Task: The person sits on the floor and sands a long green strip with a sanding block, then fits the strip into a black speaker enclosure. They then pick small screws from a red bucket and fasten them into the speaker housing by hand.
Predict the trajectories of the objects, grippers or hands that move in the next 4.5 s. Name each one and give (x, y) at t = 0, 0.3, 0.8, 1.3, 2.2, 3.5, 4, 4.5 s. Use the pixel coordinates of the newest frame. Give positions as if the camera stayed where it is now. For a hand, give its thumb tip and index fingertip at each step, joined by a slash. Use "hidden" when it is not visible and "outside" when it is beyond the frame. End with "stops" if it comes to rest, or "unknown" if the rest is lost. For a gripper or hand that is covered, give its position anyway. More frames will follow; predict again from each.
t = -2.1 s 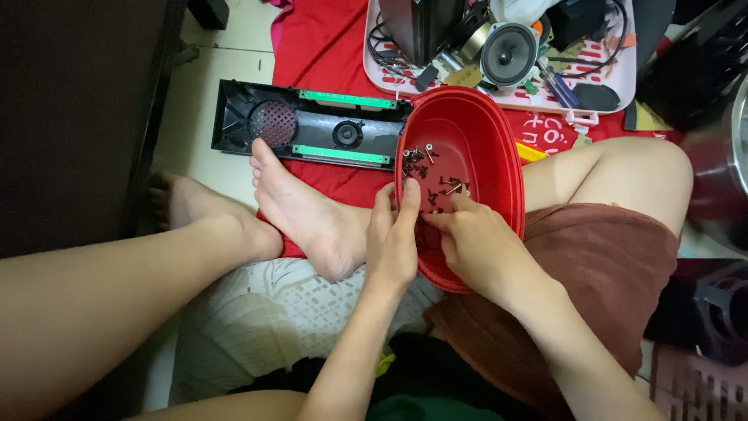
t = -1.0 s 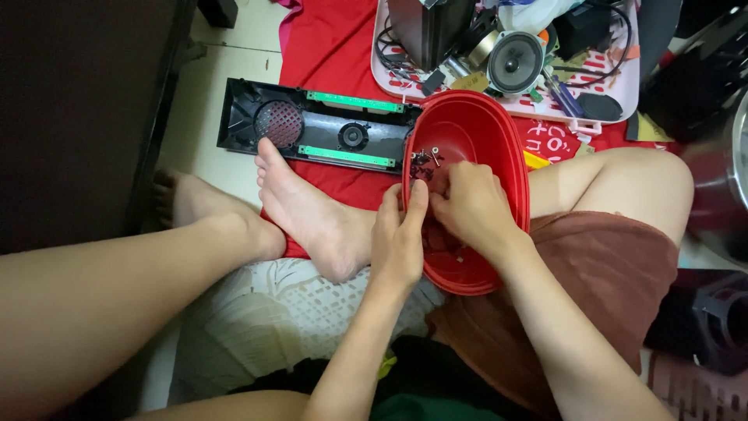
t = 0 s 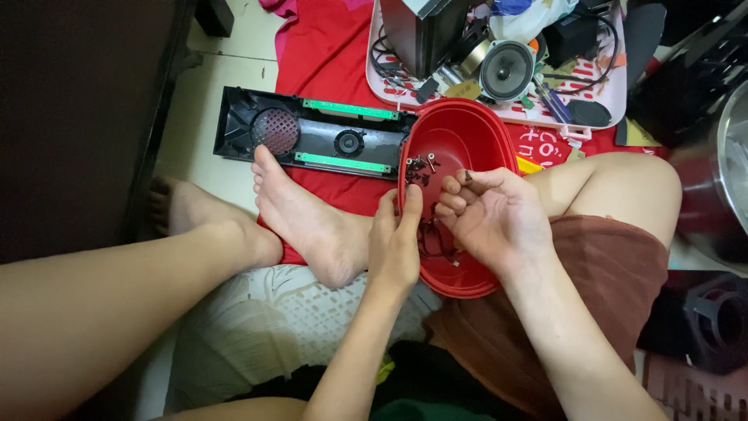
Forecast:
right hand: (479, 169)/(463, 172) (479, 167)/(464, 171) (482, 168)/(466, 172) (480, 170)/(472, 174) (445, 168)/(443, 160) (429, 182)/(418, 165) (452, 206)/(450, 190) (447, 218)/(431, 211)

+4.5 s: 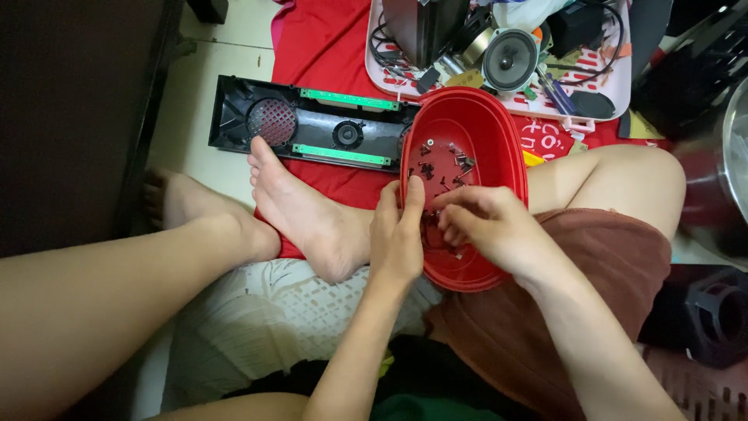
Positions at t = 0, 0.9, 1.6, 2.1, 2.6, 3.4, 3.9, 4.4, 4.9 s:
right hand: (449, 210)/(432, 203) (434, 248)/(425, 256) (421, 205)/(420, 200) (416, 209)/(414, 200) (453, 249)/(447, 231) (448, 229)/(438, 203) (459, 231)/(452, 204) (453, 247)/(448, 232) (468, 224)/(456, 204)

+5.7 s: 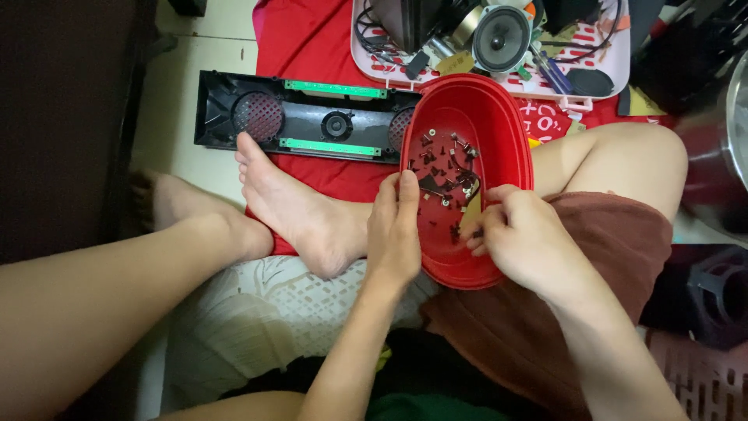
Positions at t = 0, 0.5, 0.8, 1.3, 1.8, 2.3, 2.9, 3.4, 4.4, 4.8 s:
red plastic bucket: (466, 179) (467, 180) (464, 177) (464, 178) (464, 178) (465, 178) (464, 177) (469, 184) (599, 99) (622, 36)
left hand: (412, 168)/(405, 173) (412, 168)/(405, 173) (409, 164)/(405, 171) (407, 164)/(404, 170) (408, 164)/(402, 170) (408, 164)/(402, 171) (406, 161)/(402, 170) (417, 167)/(410, 175) (400, 172)/(417, 181) (398, 170)/(418, 186)
right hand: (482, 215)/(476, 201) (482, 202)/(473, 198) (488, 201)/(473, 201) (458, 195)/(470, 171) (453, 201)/(470, 182) (444, 193)/(448, 176) (438, 175)/(432, 169) (494, 162)/(483, 164) (631, 135)/(632, 172) (621, 66)/(619, 91)

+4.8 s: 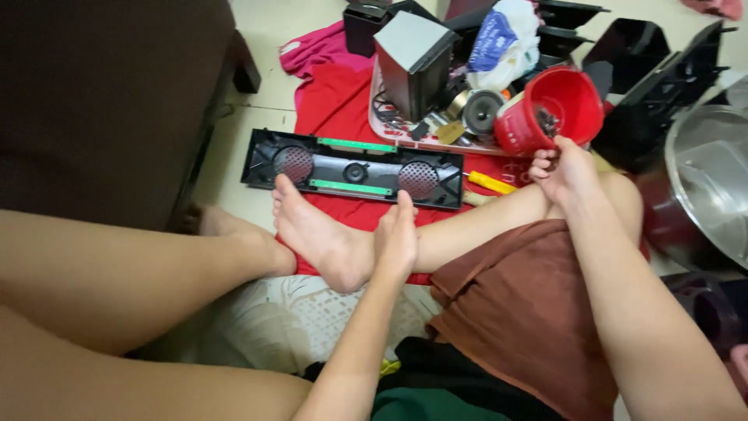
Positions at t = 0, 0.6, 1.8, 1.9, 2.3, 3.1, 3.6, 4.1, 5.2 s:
small black screw: hidden hidden hidden hidden (378, 212) hidden hidden hidden (393, 197)
left hand: (402, 193)/(418, 213) (408, 204)/(432, 221) (386, 182)/(423, 186) (386, 182)/(422, 186) (385, 182)/(419, 186) (413, 195)/(420, 194) (414, 193)/(418, 188) (407, 180)/(417, 188) (401, 171)/(394, 202)
right hand: (555, 132)/(556, 148) (549, 154)/(543, 151) (385, 215)/(377, 212) (384, 212)/(379, 208) (382, 215)/(377, 209) (410, 192)/(406, 182) (406, 191)/(406, 188) (407, 195)/(402, 189) (395, 199)/(397, 198)

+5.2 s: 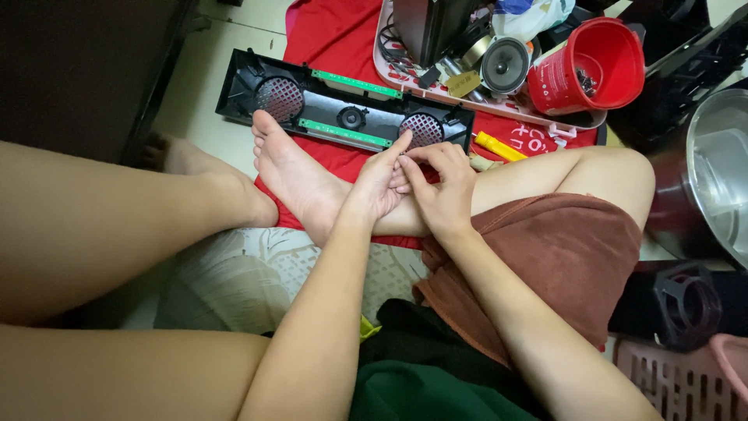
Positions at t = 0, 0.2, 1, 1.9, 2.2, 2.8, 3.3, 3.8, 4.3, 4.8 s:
small black screw: (400, 156) (402, 154) (413, 147) (413, 150) (413, 151) (413, 150) (430, 135) (404, 128) (390, 136) (389, 139)
left hand: (410, 125)/(397, 162) (410, 125)/(401, 161) (415, 128)/(405, 156) (414, 131)/(401, 158) (415, 130)/(404, 158) (415, 131)/(407, 156) (399, 131)/(411, 154) (412, 157)/(405, 177) (416, 162)/(392, 182) (416, 161)/(390, 180)
right hand: (402, 158)/(405, 156) (403, 156)/(406, 156) (414, 152)/(414, 148) (413, 156)/(415, 151) (413, 155)/(414, 152) (414, 157)/(415, 153) (429, 144)/(430, 139) (406, 135)/(410, 129) (397, 142)/(397, 138) (396, 143)/(397, 138)

